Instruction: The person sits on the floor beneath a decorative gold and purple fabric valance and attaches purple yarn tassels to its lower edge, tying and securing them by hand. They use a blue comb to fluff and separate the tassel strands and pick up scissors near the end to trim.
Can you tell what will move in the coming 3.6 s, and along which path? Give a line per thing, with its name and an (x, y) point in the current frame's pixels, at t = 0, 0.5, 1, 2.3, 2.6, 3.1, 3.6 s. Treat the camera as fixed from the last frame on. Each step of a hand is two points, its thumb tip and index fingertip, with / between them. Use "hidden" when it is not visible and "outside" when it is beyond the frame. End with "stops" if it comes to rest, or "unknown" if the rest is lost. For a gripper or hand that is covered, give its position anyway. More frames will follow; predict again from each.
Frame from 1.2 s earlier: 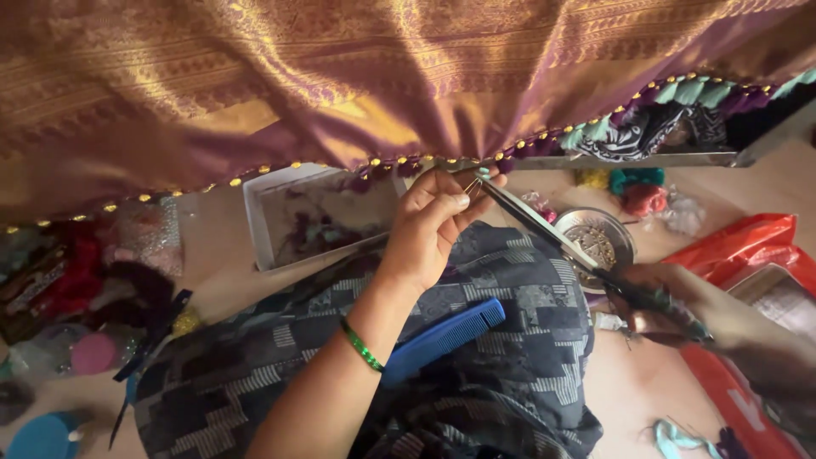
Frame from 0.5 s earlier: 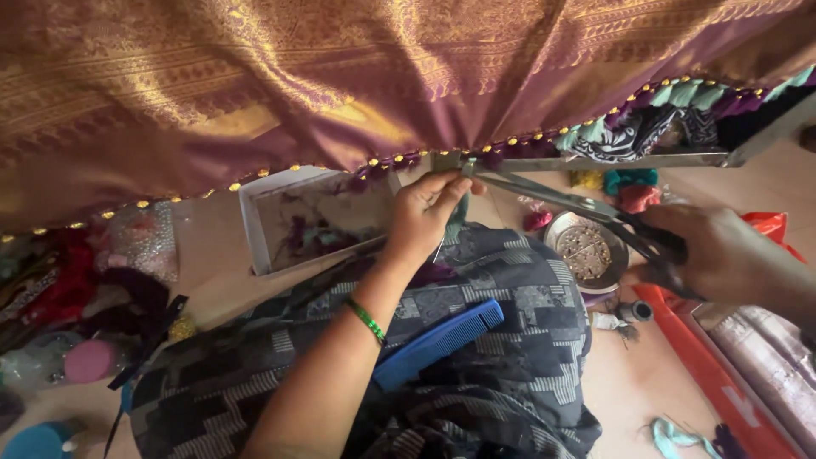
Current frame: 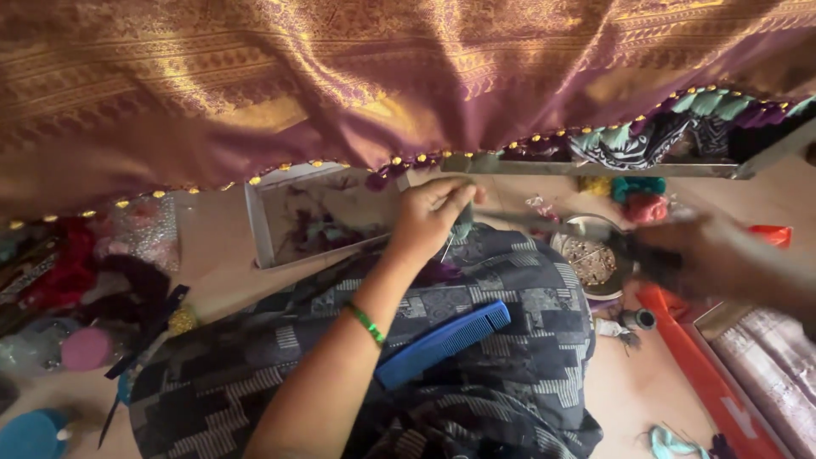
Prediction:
black-handled scissors: (599, 237) (500, 378) stops
mint green thread bundle: (462, 222) (456, 227) (429, 216) hidden hidden hidden (516, 266)
purple thread bundle: (440, 270) (440, 270) (440, 270) hidden hidden (509, 208) (512, 247)
left hand: (471, 194)/(479, 194) (459, 195)/(468, 197) (421, 191)/(415, 181) (482, 194)/(477, 190) (484, 198)/(482, 189) (484, 191)/(475, 189) (500, 255)/(501, 240)
right hand: (631, 277)/(626, 260) (482, 278)/(460, 265) (459, 253)/(445, 239) (512, 197)/(503, 187) (526, 196)/(518, 190) (533, 208)/(532, 196) (542, 248)/(534, 218)

